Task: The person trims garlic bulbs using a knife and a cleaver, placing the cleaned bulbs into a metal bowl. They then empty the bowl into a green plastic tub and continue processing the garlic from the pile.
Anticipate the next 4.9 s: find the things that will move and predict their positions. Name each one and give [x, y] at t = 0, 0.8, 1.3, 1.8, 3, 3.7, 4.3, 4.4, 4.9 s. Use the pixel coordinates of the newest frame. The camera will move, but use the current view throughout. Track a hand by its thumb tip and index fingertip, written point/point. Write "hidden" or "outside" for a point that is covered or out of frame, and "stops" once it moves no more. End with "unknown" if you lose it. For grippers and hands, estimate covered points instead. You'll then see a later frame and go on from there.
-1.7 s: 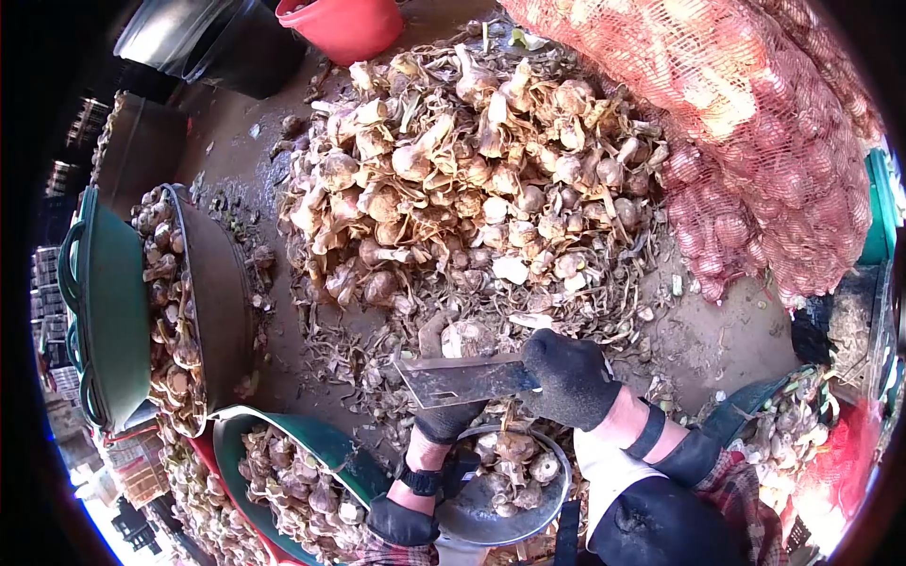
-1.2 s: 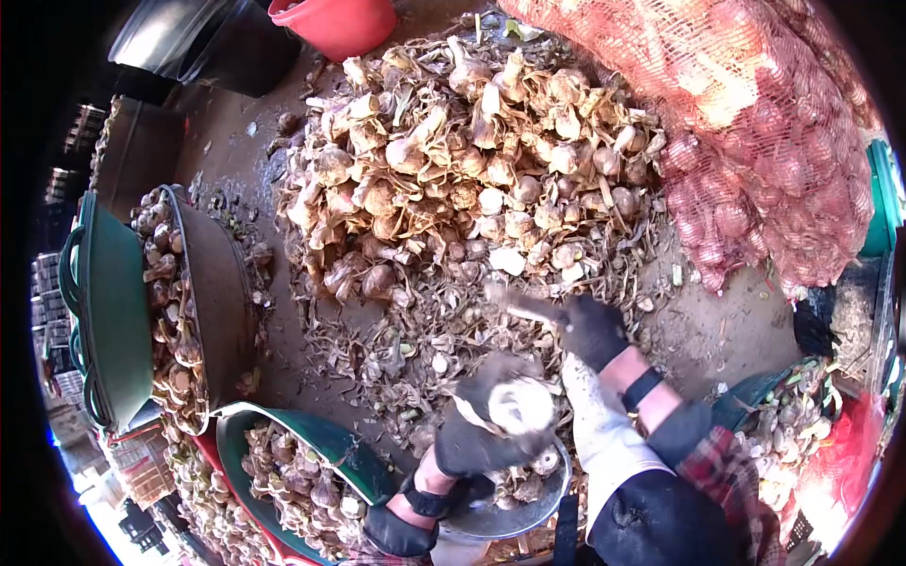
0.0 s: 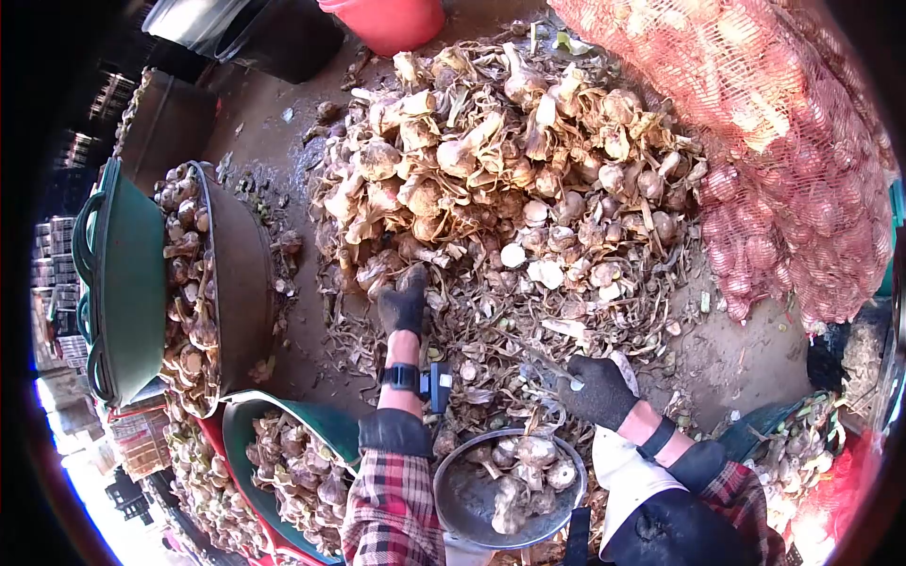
steel cleaver: [541, 362] [525, 396] [537, 400] [575, 322] [590, 338] [526, 373] [553, 354] [558, 355] [512, 362]
garlic bulb: [411, 280] [525, 360] [529, 376] [518, 403] [503, 382] [510, 404] [492, 494] stops
garlic bulb: [377, 272] [377, 272] [377, 272] [377, 272] [377, 272] [377, 272] [377, 272] [375, 252] [467, 339]
left hand: [419, 274]/[406, 290] [530, 406]/[518, 375] [545, 412]/[533, 388] [551, 434]/[525, 386] [543, 404]/[500, 353] [547, 423]/[519, 391] [387, 282]/[375, 272] [392, 264]/[386, 246] [489, 352]/[450, 309]
right hand: [560, 381]/[569, 380] [579, 379]/[578, 363] [572, 381]/[577, 363] [601, 351]/[609, 346] [591, 355]/[602, 354] [572, 374]/[574, 363] [575, 370]/[588, 370] [574, 370]/[587, 370] [558, 376]/[570, 365]

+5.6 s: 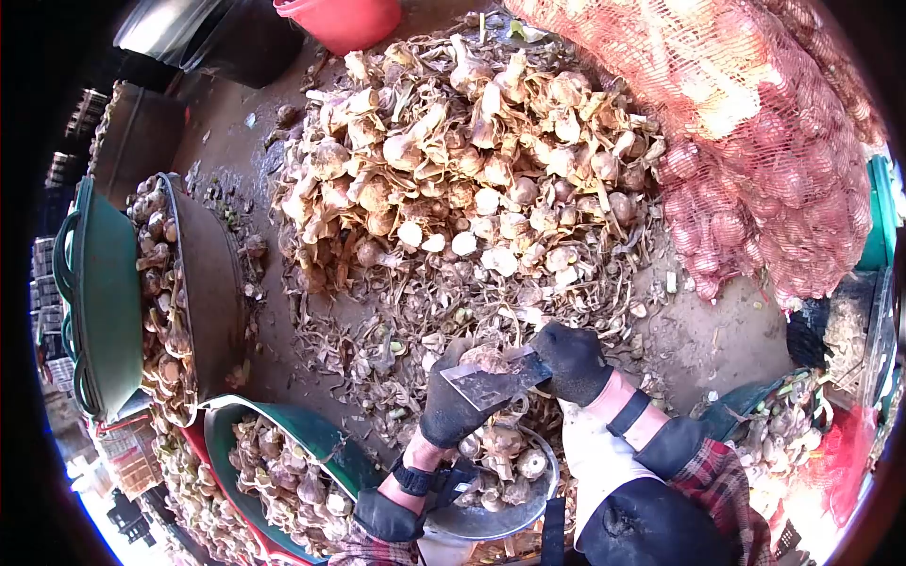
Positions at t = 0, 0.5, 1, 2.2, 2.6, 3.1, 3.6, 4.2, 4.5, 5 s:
steel cleaver: [495, 379] [505, 316] [502, 359] [492, 373] [530, 302] [516, 367] [512, 330] [524, 316] [525, 320] [510, 340]
garlic bulb: [484, 362] [427, 344] [492, 449] [492, 449] [492, 449] hidden hidden hidden hidden hidden
garlic bulb: [368, 253] [368, 253] [368, 253] [489, 352] [418, 340] [508, 475] [493, 501] [493, 501] hidden hidden
garlic bulb: [379, 222] [379, 222] [379, 222] [379, 222] [379, 222] [379, 222] [381, 198] [404, 246] [406, 267] [477, 342]
left hand: [514, 396]/[490, 352] [447, 348]/[431, 329] [424, 366]/[431, 350] [513, 393]/[505, 357] [448, 340]/[425, 325] [488, 442]/[499, 393] [400, 202]/[358, 195] [414, 277]/[416, 249] [419, 294]/[407, 264] [513, 367]/[477, 305]
right hand: [532, 364]/[538, 345] [522, 351]/[533, 349] [526, 368]/[533, 365] [536, 360]/[542, 344] [542, 344]/[553, 346] [533, 374]/[540, 367] [534, 359]/[543, 358] [541, 354]/[551, 353] stops

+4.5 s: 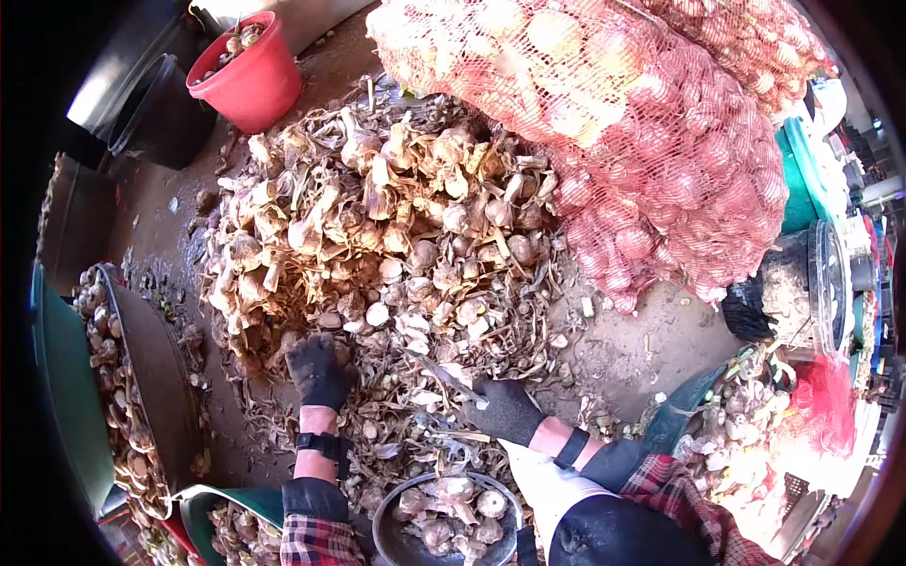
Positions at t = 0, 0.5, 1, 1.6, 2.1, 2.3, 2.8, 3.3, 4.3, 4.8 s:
steel cleaver: [444, 376] [428, 401] [423, 447] [445, 427] [463, 366] [434, 376] [441, 406] [407, 397] [439, 380] [442, 409]
garlic bulb: [328, 344] [395, 409] [417, 414] [416, 438] [366, 419] [366, 416] [415, 502] [415, 502] hidden hidden
garlic bulb: [287, 343] [287, 343] [287, 343] [287, 343] [287, 343] [287, 343] [287, 343] [338, 382] [370, 412] [431, 494]
left hand: [345, 368]/[328, 342] [433, 426]/[391, 375] [453, 439]/[411, 396] [451, 459]/[425, 415] [398, 436]/[369, 403] [373, 419]/[365, 394] [352, 431]/[340, 400] [356, 386]/[325, 360] [381, 410]/[370, 394] [331, 416]/[322, 409]
right hand: [468, 404]/[476, 400] [461, 412]/[473, 403] [472, 433]/[467, 415] [482, 430]/[484, 412] [480, 394]/[490, 392] [449, 405]/[458, 402] [459, 419]/[468, 415] [444, 416]/[453, 410] [460, 404]/[469, 400] [464, 421]/[470, 416]

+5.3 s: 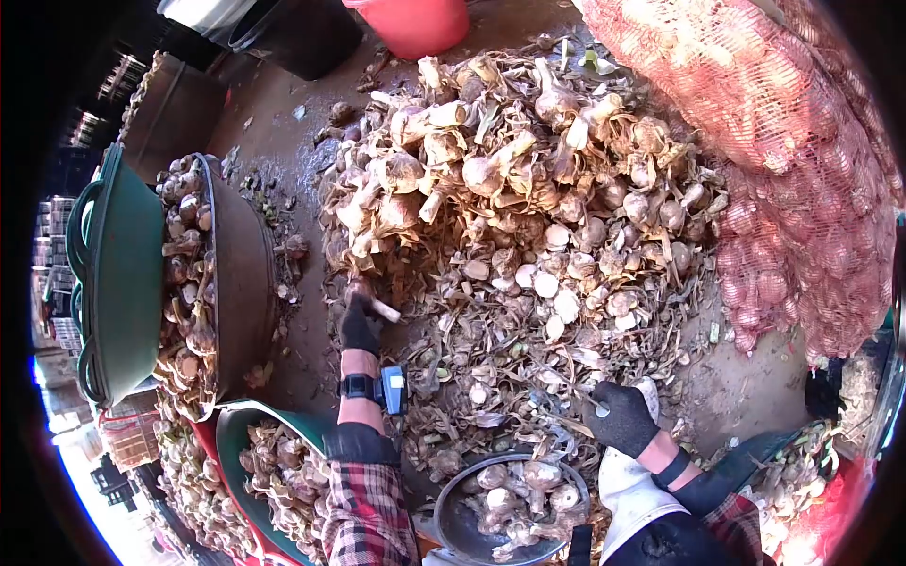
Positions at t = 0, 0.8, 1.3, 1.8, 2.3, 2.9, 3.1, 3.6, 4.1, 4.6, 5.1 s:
steel cleaver: [569, 389] [560, 417] [586, 364] [595, 382] [632, 345] [630, 360] [624, 359] [563, 382] [593, 367] [618, 362] [567, 406]
garlic bulb: [362, 294] [563, 396] [579, 420] [570, 405] hidden hidden hidden hidden hidden hidden hidden
garlic bulb: hidden hidden hidden hidden hidden [495, 282] [496, 282] [555, 349] [578, 407] [533, 378] [558, 482]
left hand: [353, 290]/[356, 287] [577, 431]/[575, 396] [595, 438]/[584, 395] [530, 416]/[565, 392] [600, 299]/[606, 246] [482, 444]/[494, 411] [500, 325]/[508, 277] [582, 378]/[564, 324] [615, 439]/[614, 394] [568, 390]/[552, 363] [574, 504]/[594, 466]
right hand: [584, 406]/[595, 405] [603, 406]/[609, 389] [614, 387]/[623, 376] [610, 403]/[620, 395] [634, 376]/[641, 380] [631, 390]/[638, 394] [630, 389]/[636, 393] [605, 401]/[618, 385] [625, 388]/[634, 376] [623, 393]/[631, 389] [594, 428]/[607, 415]

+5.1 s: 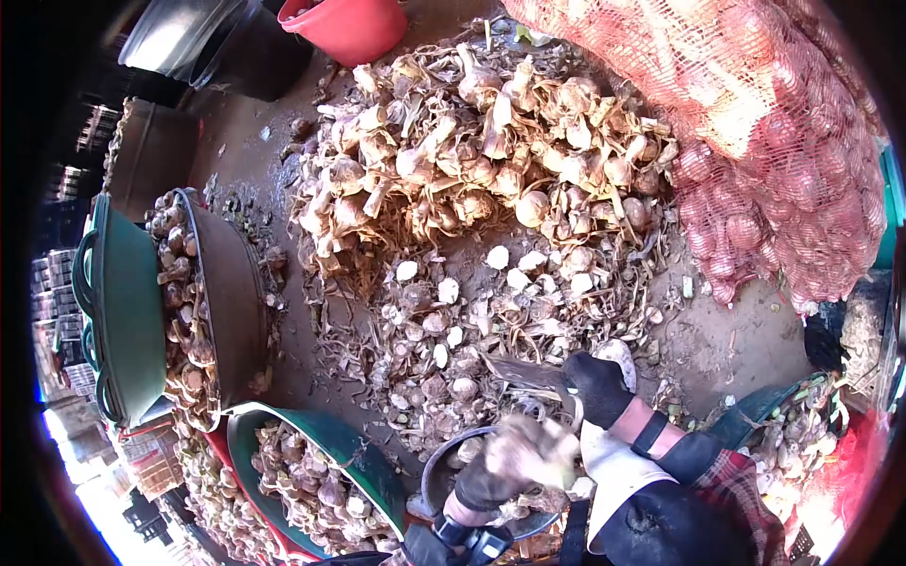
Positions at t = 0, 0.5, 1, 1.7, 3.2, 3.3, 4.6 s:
steel cleaver: [527, 374] [530, 369] [507, 380] [588, 347] [559, 355] [551, 361] [563, 349]
garlic bulb: [521, 450] [507, 493] stops
garlic bulb: [415, 296] [416, 295] [518, 344] hidden hidden hidden hidden
left hand: [514, 468]/[541, 430] [430, 307]/[407, 286] [526, 380]/[512, 336] [398, 399]/[374, 366] [441, 377]/[436, 356] [463, 380]/[452, 356] [429, 426]/[424, 398]
right hand: [557, 394]/[569, 380] [559, 383]/[568, 380] [555, 386]/[564, 360] [594, 361]/[605, 360] [567, 370]/[579, 368] [560, 374]/[571, 370] [580, 367]/[592, 365]

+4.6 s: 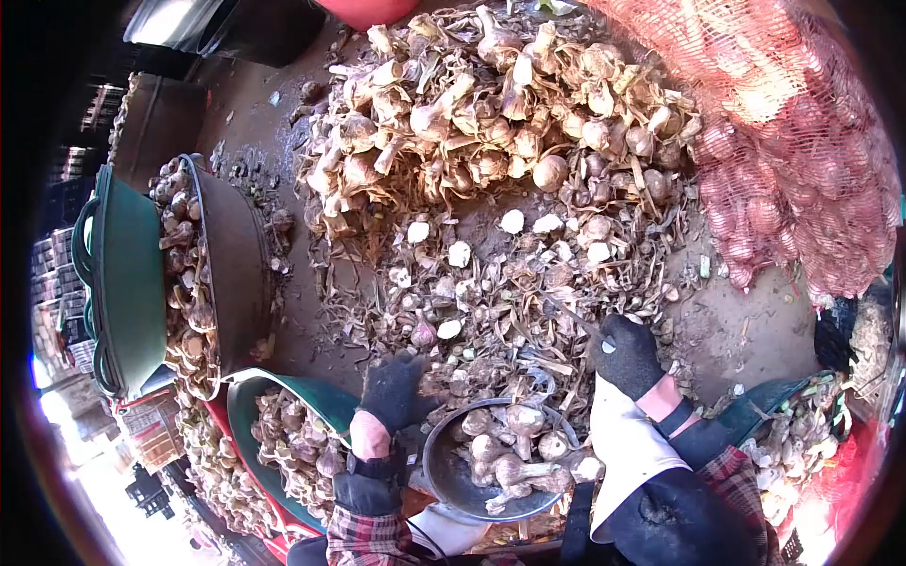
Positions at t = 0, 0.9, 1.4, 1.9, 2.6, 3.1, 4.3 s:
steel cleaver: [578, 320] [581, 307] [579, 307] [587, 306] [585, 310] [587, 297] [585, 307]
left hand: [433, 395]/[429, 365] [385, 368]/[356, 350] [406, 394]/[390, 368] [402, 379]/[391, 353] [408, 386]/[382, 377] [328, 264]/[345, 256] [422, 322]/[401, 304]

